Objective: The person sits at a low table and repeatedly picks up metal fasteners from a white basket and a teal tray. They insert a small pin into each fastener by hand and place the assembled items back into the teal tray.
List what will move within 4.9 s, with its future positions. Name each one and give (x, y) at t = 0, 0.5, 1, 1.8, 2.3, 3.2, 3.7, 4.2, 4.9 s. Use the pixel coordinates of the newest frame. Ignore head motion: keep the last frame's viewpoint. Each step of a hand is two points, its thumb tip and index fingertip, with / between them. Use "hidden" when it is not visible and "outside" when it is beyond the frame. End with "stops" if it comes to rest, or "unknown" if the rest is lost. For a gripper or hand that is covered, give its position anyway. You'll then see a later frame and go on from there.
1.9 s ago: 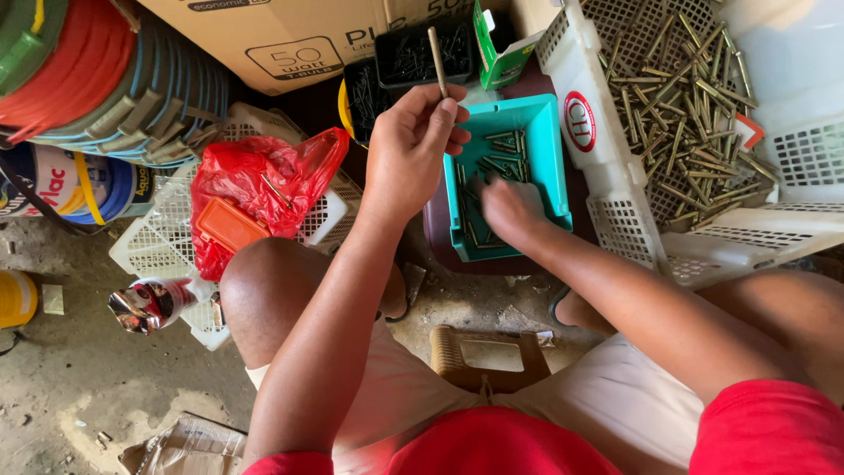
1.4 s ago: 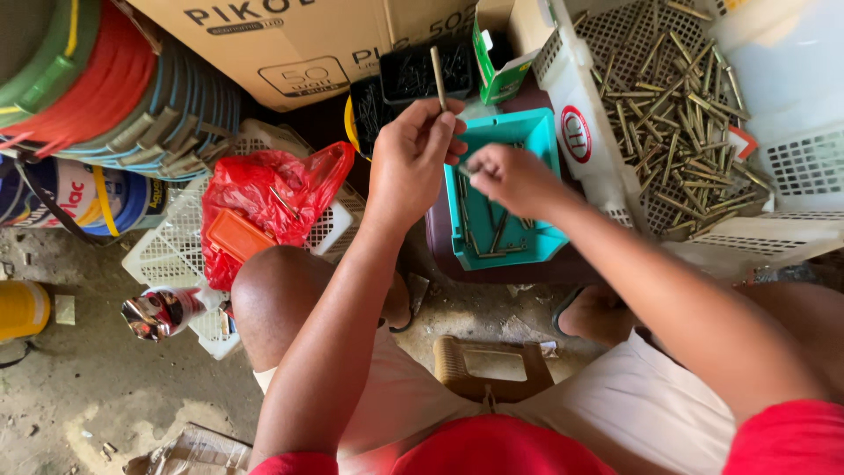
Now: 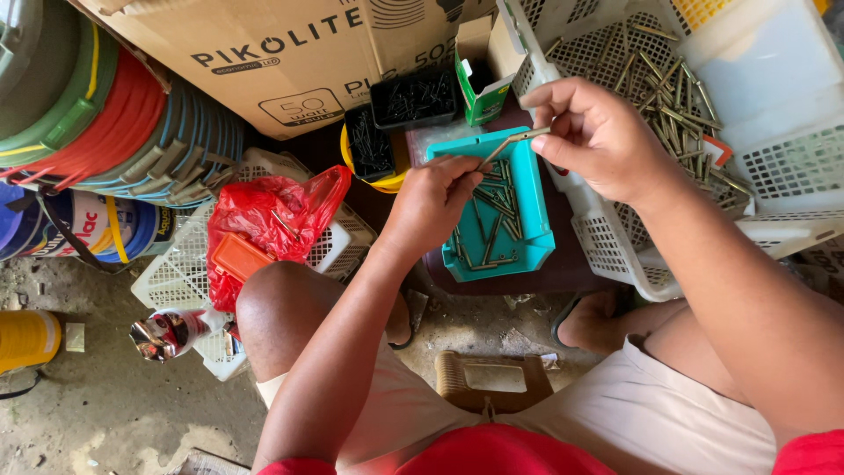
long threaded metal bolt: (489, 158) (490, 161) (489, 158) (484, 153) (493, 172) (460, 142) (458, 140) (451, 135) (450, 134)
brass anchor sleeve: (530, 135) (529, 136) (556, 111) (531, 133) (511, 156) hidden hidden hidden hidden
left hand: (478, 174)/(485, 169) (480, 175)/(485, 169) (477, 173)/(484, 164) (472, 168)/(480, 161) (487, 182)/(494, 168) (458, 153)/(468, 148) (454, 152)/(468, 148) (446, 148)/(460, 144) (445, 148)/(459, 143)
right hand: (536, 145)/(527, 108) (535, 143)/(528, 99) (566, 117)/(558, 63) (539, 134)/(528, 101) (511, 158)/(496, 124) (495, 172)/(494, 164) (476, 259)/(481, 262) (478, 233)/(476, 225) (479, 261)/(482, 249)

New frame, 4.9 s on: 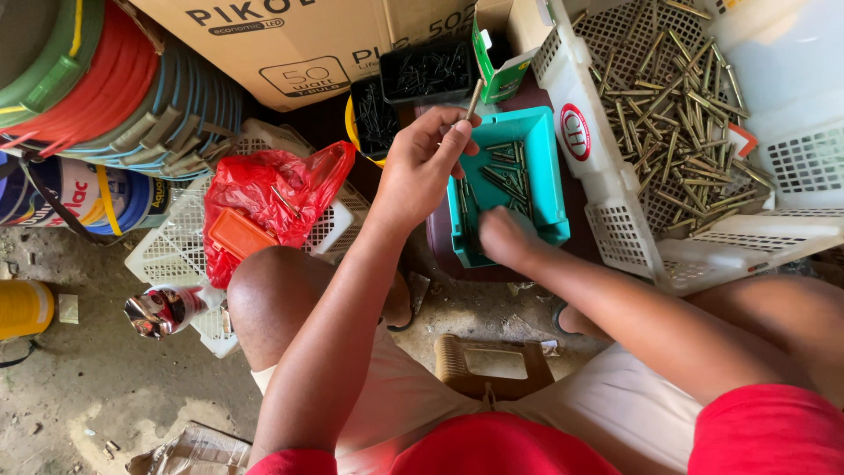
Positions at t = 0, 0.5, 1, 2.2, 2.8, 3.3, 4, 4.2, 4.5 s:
long threaded metal bolt: (471, 111) (474, 112) (510, 134) (491, 131) (450, 100) stops
brass anchor sleeve: hidden hidden (544, 86) (498, 117) (453, 87) (454, 85) (462, 84) (460, 85) (454, 84)
left hand: (464, 125)/(479, 121) (463, 126)/(480, 123) (500, 148)/(510, 150) (486, 139)/(495, 134) (447, 111)/(454, 108) stops
right hand: (486, 246)/(489, 234) (472, 191)/(487, 199) (545, 95)/(540, 95) (519, 129)/(515, 131) (521, 143)/(527, 150) (493, 195)/(493, 179) (498, 182)/(503, 170) (501, 172)/(500, 187) (503, 165)/(508, 163)

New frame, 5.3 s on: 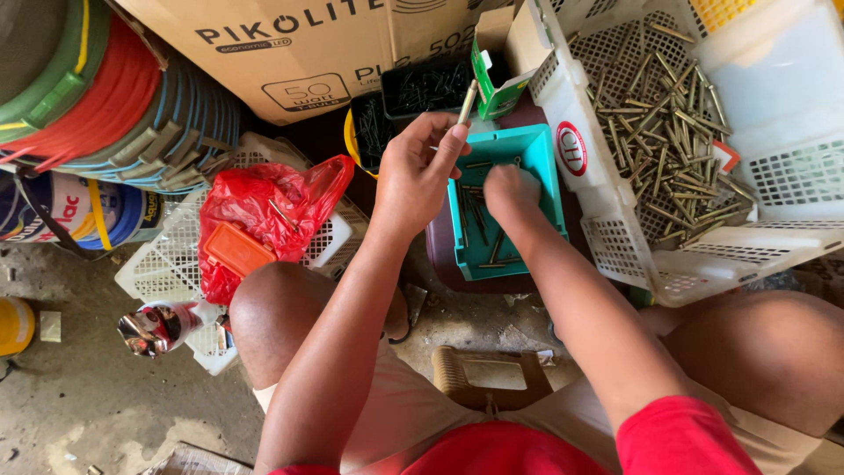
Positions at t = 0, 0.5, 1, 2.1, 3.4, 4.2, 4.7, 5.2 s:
long threaded metal bolt: (463, 119) (488, 147) (509, 164) (516, 169) (513, 177) (516, 177) stops
brass anchor sleeve: (467, 106) (498, 138) (523, 158) (530, 163) (532, 174) stops
small metal nut: hidden hidden (543, 149) (553, 156) (555, 172) hidden hidden (562, 176)
left hand: (460, 129)/(466, 124) (485, 157)/(486, 146) (507, 169)/(509, 156) (513, 175)/(516, 161) stops
right hand: (495, 181)/(496, 188) (549, 129)/(535, 131) (552, 142)/(552, 161) (566, 151)/(559, 144) (561, 167)/(576, 194) (561, 167)/(568, 187) (564, 163)/(572, 186) (564, 183)/(568, 169)

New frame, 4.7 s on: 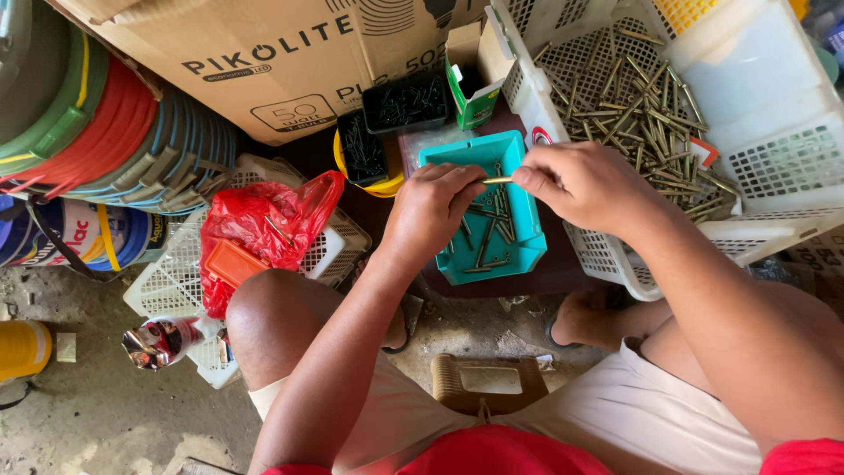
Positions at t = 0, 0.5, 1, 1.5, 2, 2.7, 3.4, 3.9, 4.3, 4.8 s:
long threaded metal bolt: (484, 182) (486, 180) (485, 182) (486, 182) (490, 184) (493, 180) (560, 144) (645, 138) hidden hidden
brass anchor sleeve: (498, 181) (500, 179) (499, 180) (501, 181) (502, 181) (506, 175) (577, 140) (656, 128) hidden hidden
small metal nut: hidden (522, 176) hidden hidden hidden (524, 169) (599, 134) hidden hidden hidden
left hand: (481, 184)/(484, 168) (480, 181)/(484, 165) (482, 183)/(485, 167) (484, 184)/(486, 168) (486, 187)/(488, 174) (486, 186)/(491, 171) (500, 179)/(497, 176) (491, 172)/(475, 187) (464, 168)/(455, 178) (453, 172)/(445, 177)
right hand: (520, 164)/(533, 185) (523, 183)/(527, 169) (524, 174)/(530, 180) (525, 169)/(541, 186) (524, 173)/(536, 180) (529, 181)/(522, 140) (584, 150)/(584, 136) (661, 133)/(656, 122) (634, 111)/(638, 89) (507, 173)/(499, 159)

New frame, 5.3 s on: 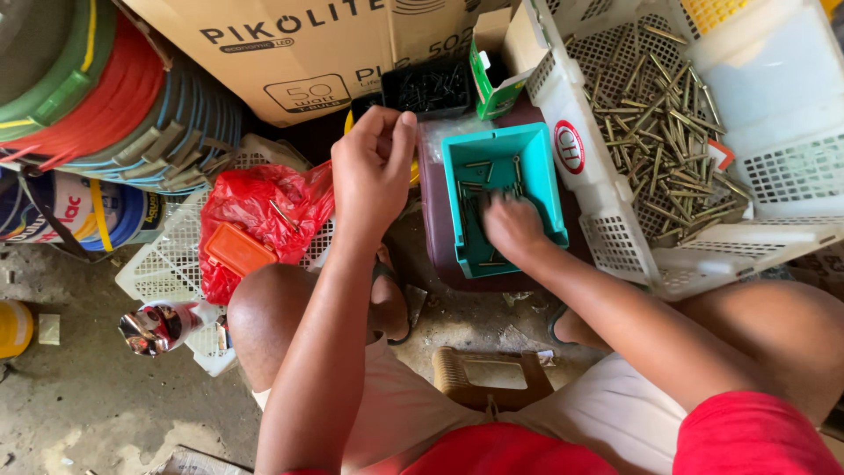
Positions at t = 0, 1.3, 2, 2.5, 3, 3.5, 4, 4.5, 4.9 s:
brass anchor sleeve: hidden (516, 162) (487, 163) (484, 162) (476, 152) (478, 150) (485, 150) (466, 136) (458, 132)
long threaded metal bolt: hidden hidden hidden hidden hidden (523, 171) (518, 194) (537, 168) (535, 172)
left hand: (404, 119)/(412, 135) (485, 170)/(486, 156) (482, 152)/(482, 150) (478, 152)/(479, 146) (470, 143)/(469, 139) (469, 140)/(472, 135) (471, 139)/(487, 138) (450, 125)/(464, 121) (441, 120)/(457, 118)
right hand: (494, 213)/(492, 207) (521, 180)/(512, 174) (506, 184)/(504, 174) (492, 209)/(496, 207) (494, 211)/(496, 205) (522, 178)/(525, 163) (519, 195)/(503, 198) (537, 168)/(526, 163) (535, 172)/(524, 165)

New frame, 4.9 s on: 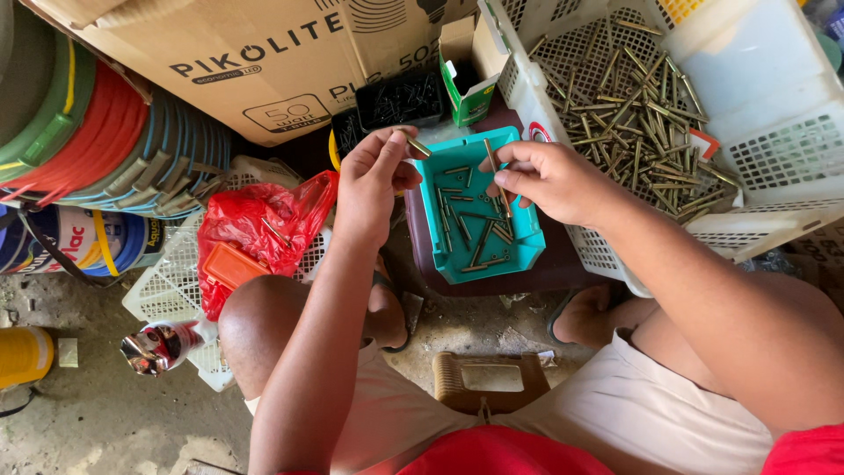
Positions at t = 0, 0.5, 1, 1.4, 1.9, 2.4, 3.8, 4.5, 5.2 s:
brass anchor sleeve: (417, 145) (425, 150) (432, 153) (438, 154) (426, 158) (418, 151) (477, 181) (467, 155) (476, 156)
long threaded metal bolt: (498, 178) (497, 177) (495, 181) (494, 189) (474, 187) hidden hidden hidden hidden
threaded metal bolt: hidden hidden hidden hidden hidden hidden (501, 151) (491, 176) (492, 178)
left hand: (398, 135)/(414, 131) (406, 138)/(421, 134) (416, 142)/(431, 136) (421, 147)/(436, 138) (413, 149)/(424, 145) (403, 138)/(418, 137) (469, 168)/(474, 168) (455, 149)/(464, 146) (478, 153)/(490, 157)
right hand: (498, 178)/(487, 172) (497, 178)/(488, 170) (495, 181)/(481, 175) (491, 187)/(481, 185) (482, 190)/(476, 190) (456, 204)/(449, 200) (513, 168)/(501, 161) (504, 189)/(494, 189) (506, 196)/(484, 171)

